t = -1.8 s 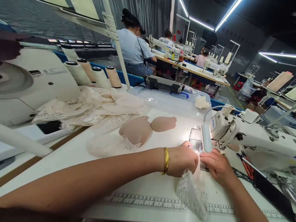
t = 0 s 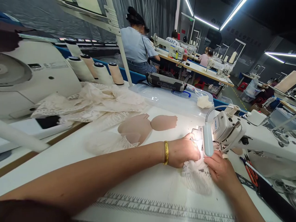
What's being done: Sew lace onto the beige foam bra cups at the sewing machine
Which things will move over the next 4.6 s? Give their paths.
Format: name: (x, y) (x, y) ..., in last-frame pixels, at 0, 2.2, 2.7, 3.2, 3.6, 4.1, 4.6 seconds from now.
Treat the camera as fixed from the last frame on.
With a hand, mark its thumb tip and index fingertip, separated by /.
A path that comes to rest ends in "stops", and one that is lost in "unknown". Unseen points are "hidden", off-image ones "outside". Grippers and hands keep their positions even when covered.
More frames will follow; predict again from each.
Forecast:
beige foam bra cup with lace: (198, 168) (199, 157) (198, 158) (199, 152) stops
right hand: (212, 162)/(204, 165) (207, 162)/(206, 161) (207, 160)/(201, 157) (208, 158)/(203, 153) (213, 156)/(210, 154) (214, 155)/(212, 155) (215, 156)/(213, 156)

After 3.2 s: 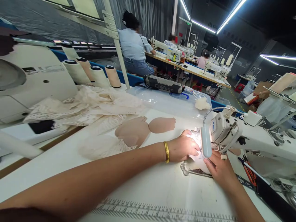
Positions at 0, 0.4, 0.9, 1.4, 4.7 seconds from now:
beige foam bra cup with lace: (198, 154) (199, 154) (199, 155) (199, 154) (194, 139)
cream lace piece: (102, 144) (102, 144) (102, 144) (102, 144) (155, 199)
left hand: (187, 153)/(196, 158) (187, 154)/(195, 159) (186, 155)/(198, 159) (189, 155)/(196, 157) (156, 189)/(144, 185)
right hand: (207, 159)/(202, 154) (212, 158)/(209, 156) (213, 156)/(211, 157) (213, 157)/(211, 157) (176, 188)/(172, 193)

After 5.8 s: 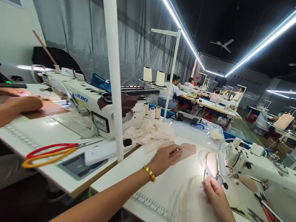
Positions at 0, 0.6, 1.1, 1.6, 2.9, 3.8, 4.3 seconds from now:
cream lace piece: (191, 197) (184, 207) (205, 182) (205, 190) (208, 191) stops
beige foam bra cup: (185, 150) (193, 194) (207, 177) hidden (212, 185) stops
left hand: (181, 152)/(182, 153) (206, 184)/(203, 176) (199, 179)/(198, 174) (199, 185)/(200, 187) (208, 190)/(207, 190) (215, 183)/(213, 184) (214, 183)/(214, 182)
right hand: (206, 179)/(203, 188) (204, 183)/(202, 187) (215, 183)/(212, 181) (210, 186)/(206, 188) (219, 196)/(210, 195) (222, 188)/(218, 188) (222, 187)/(216, 182)

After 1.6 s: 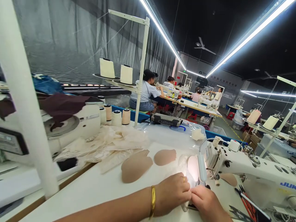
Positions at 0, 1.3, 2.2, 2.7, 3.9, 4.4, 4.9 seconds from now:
cream lace piece: (187, 202) (190, 203) (193, 200) (192, 200) (169, 205) (171, 207) (173, 213)
beige foam bra cup: hidden (194, 197) (198, 193) (195, 195) (169, 216) (171, 215) (174, 219)
left hand: (179, 199)/(181, 202) (190, 202)/(189, 201) (197, 191)/(195, 193) (197, 191)/(197, 190) (168, 192)/(169, 193) (170, 188)/(173, 197) (174, 191)/(177, 194)
right hand: (193, 196)/(188, 200) (202, 206)/(192, 208) (206, 195)/(201, 196) (206, 194)/(199, 189) unknown

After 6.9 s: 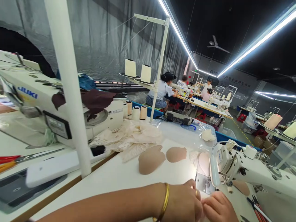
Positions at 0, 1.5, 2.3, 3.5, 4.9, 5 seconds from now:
cream lace piece: hidden (209, 221) (209, 214) (206, 199) (206, 198) (208, 207)
beige foam bra cup: hidden (212, 204) (212, 203) (209, 195) (208, 195) (210, 204)
left hand: outside (198, 208)/(199, 211) (197, 198)/(197, 201) (201, 185)/(199, 194) (198, 214)/(201, 204) (197, 209)/(198, 204)
right hand: (203, 209)/(200, 211) (221, 198)/(211, 193) (221, 198)/(210, 192) (221, 203)/(212, 204) unknown

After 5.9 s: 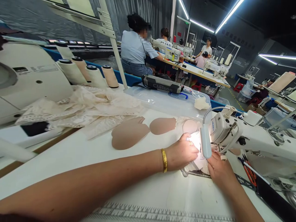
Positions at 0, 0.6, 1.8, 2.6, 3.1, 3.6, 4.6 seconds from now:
cream lace piece: (195, 159) (195, 158) (196, 149) (191, 139) (177, 138) (178, 137) hidden
beige foam bra cup: (199, 157) (199, 154) (196, 144) (195, 138) (189, 138) (189, 136) hidden
beige foam bra cup: (162, 126) (162, 126) (162, 126) (156, 130) (153, 157) stops
left hand: (189, 154)/(192, 159) (188, 154)/(192, 158) (192, 161)/(190, 164) (180, 143)/(177, 143) (196, 158)/(195, 159) (200, 161)/(197, 155) unknown
right hand: (212, 161)/(201, 153) (215, 156)/(210, 154) (209, 164)/(203, 167) (208, 162)/(203, 163) stops

